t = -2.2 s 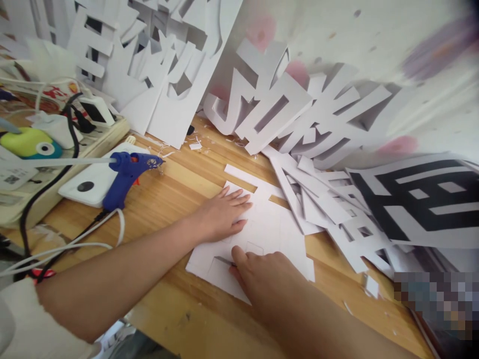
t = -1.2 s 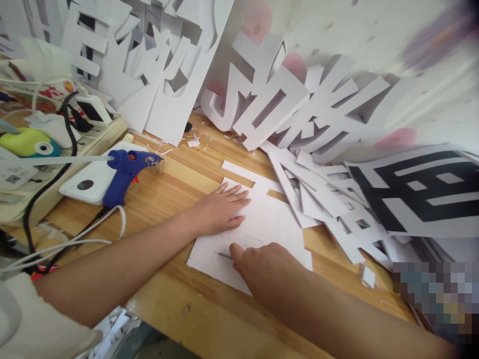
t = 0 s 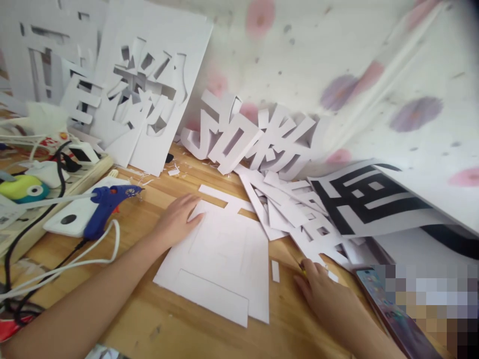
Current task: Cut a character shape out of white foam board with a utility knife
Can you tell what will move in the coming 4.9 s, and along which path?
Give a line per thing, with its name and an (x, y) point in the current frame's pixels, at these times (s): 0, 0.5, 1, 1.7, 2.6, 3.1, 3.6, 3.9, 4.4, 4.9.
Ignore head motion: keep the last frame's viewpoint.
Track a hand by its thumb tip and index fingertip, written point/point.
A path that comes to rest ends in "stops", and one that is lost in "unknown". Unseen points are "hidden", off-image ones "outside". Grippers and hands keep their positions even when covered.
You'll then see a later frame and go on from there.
white foam board character: (219, 254) (219, 254) (182, 246) (298, 211) (275, 217) (284, 215) (293, 216) (292, 216) (285, 220) (285, 218)
yellow and black utility knife: (305, 269) (383, 336) stops
left hand: (204, 214)/(203, 201) (196, 205)/(194, 199) (180, 198)/(179, 185) (265, 249)/(267, 220) (272, 254)/(269, 234) (266, 239)/(263, 224) (267, 238)/(257, 229) (267, 239)/(257, 235) (271, 239)/(261, 234) (274, 241)/(267, 234)
right hand: (302, 273)/(303, 274) (274, 281)/(270, 262) (267, 277)/(270, 252) (338, 244)/(333, 229) (326, 250)/(312, 233) (330, 250)/(323, 235) (336, 255)/(328, 237) (335, 255)/(326, 240) (330, 249)/(322, 241) (334, 247)/(329, 235)

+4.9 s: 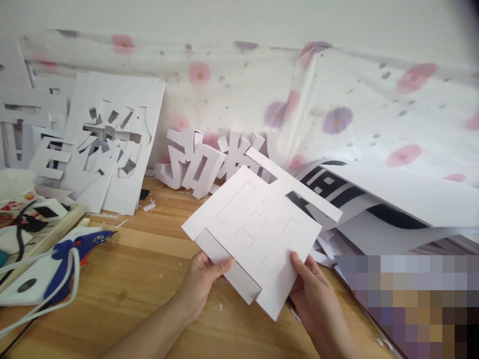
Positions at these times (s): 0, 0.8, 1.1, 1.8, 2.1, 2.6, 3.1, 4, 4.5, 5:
white foam board character: (256, 231) (278, 228) (271, 232) (229, 224) (243, 236) (246, 240) (229, 221) (198, 198) (215, 213) (232, 221)
yellow and black utility knife: (343, 330) (343, 330) (343, 330) (343, 330) (343, 330) (343, 330) (343, 330) (343, 330) (281, 279) (266, 293)
rectangular white foam offcut: hidden hidden hidden (243, 264) (252, 275) (258, 281) (260, 272) (272, 245) hidden hidden
left hand: (234, 258)/(233, 252) (203, 234)/(204, 225) (205, 238)/(201, 231) (204, 232)/(204, 223) (215, 241)/(219, 235) (219, 239)/(218, 231) (208, 232)/(202, 222) (179, 222)/(178, 209) (195, 233)/(195, 225) (204, 236)/(210, 231)
right hand: (291, 250)/(289, 240) (315, 245)/(311, 239) (310, 246)/(307, 241) (333, 271)/(283, 248) (281, 267)/(273, 255) (290, 265)/(282, 252) (291, 264)/(289, 265) (300, 247)/(289, 251) (279, 291)/(279, 278) (269, 296)/(265, 278)

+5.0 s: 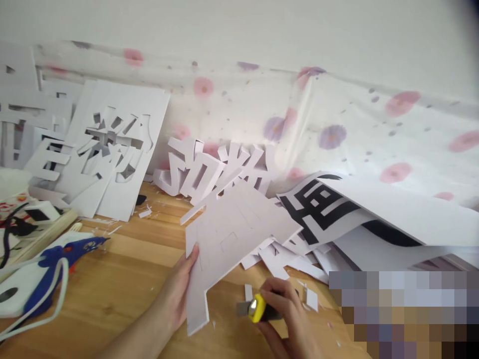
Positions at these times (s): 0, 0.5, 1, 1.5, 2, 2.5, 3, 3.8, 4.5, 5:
white foam board character: (231, 231) (246, 252) (241, 252) (234, 246) (238, 248) (236, 249) (235, 248) (229, 241) (232, 244) (234, 244)
yellow and black utility knife: (263, 309) (294, 288) (302, 282) (295, 281) (300, 281) (295, 281) (300, 278) (293, 280) (292, 282) (297, 282)
left hand: (202, 245)/(207, 241) (210, 257)/(214, 252) (212, 257)/(212, 252) (208, 253)/(210, 250) (209, 254)/(206, 249) (207, 254)/(204, 248) (206, 252)/(207, 247) (202, 250)/(202, 244) (206, 251)/(208, 246) (207, 251)/(207, 245)
right hand: (266, 313)/(262, 293) (285, 295)/(295, 277) (293, 285)/(299, 271) (291, 286)/(294, 268) (293, 285)/(294, 270) (287, 287)/(289, 271) (292, 281)/(296, 267) (297, 292)/(285, 269) (288, 288)/(282, 270) (293, 288)/(289, 267)

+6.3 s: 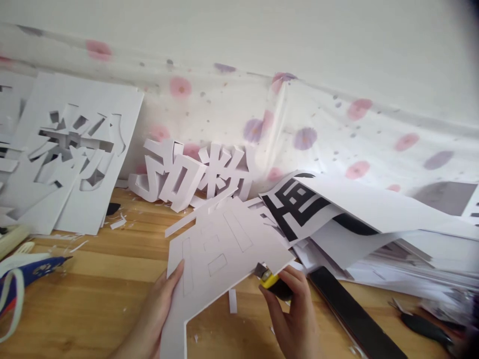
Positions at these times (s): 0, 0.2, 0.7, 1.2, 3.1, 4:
white foam board character: (217, 251) (217, 254) (220, 254) (219, 253) hidden (245, 248)
yellow and black utility knife: (274, 283) (272, 283) (277, 285) (276, 279) (214, 352) (209, 354)
right hand: (268, 285)/(273, 271) (268, 285)/(272, 271) (273, 293)/(275, 272) (277, 285)/(267, 269) outside/(203, 348) outside/(200, 352)

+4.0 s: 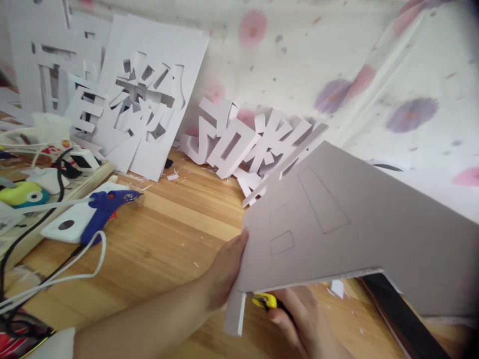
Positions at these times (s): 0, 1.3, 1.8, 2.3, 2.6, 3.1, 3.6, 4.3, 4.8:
white foam board character: (314, 224) (265, 203) (266, 208) (218, 237) (222, 231) (270, 199) (284, 228) (292, 225) (285, 216)
yellow and black utility knife: (269, 302) (280, 300) (325, 286) (299, 286) (316, 296) (326, 289) (311, 298) (309, 295) (309, 293)
left hand: (250, 227)/(268, 239) (222, 217)/(225, 214) (267, 249)/(262, 245) unknown
right hand: (273, 319)/(258, 297) (259, 296)/(257, 288) (312, 262)/(307, 260) (292, 295)/(284, 295) (295, 278)/(291, 282) (313, 273)/(306, 268) (309, 296)/(301, 291) (299, 296)/(295, 297) (302, 295)/(293, 292)

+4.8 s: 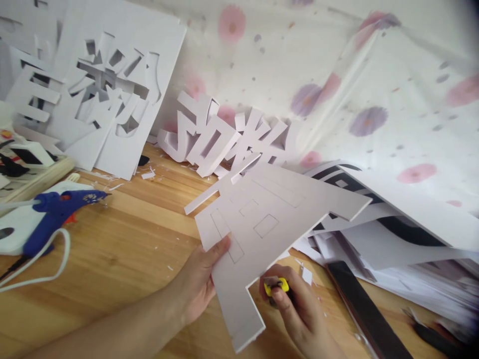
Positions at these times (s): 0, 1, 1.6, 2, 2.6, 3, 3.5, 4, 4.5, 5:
white foam board character: (258, 214) (228, 209) (225, 236) (171, 246) (165, 238) (170, 244) (157, 250) (161, 246) (164, 242) (163, 243)
yellow and black utility knife: (277, 288) (279, 280) (294, 284) (246, 286) (286, 293) (264, 276) (257, 265) (251, 256) (252, 259) (253, 260)
left hand: (231, 236)/(235, 230) (226, 231)/(230, 234) outside/(268, 354) outside/(246, 337) (218, 283)/(225, 268) (231, 296)/(238, 279) (227, 273)/(242, 263) (232, 272)/(239, 256) stops
right hand: (271, 291)/(264, 288) (266, 286)/(260, 280) (284, 295)/(278, 291) (243, 298)/(233, 291) (268, 264)/(269, 262) (265, 280)/(259, 256) (259, 269)/(252, 248) (251, 259)/(249, 264) stops

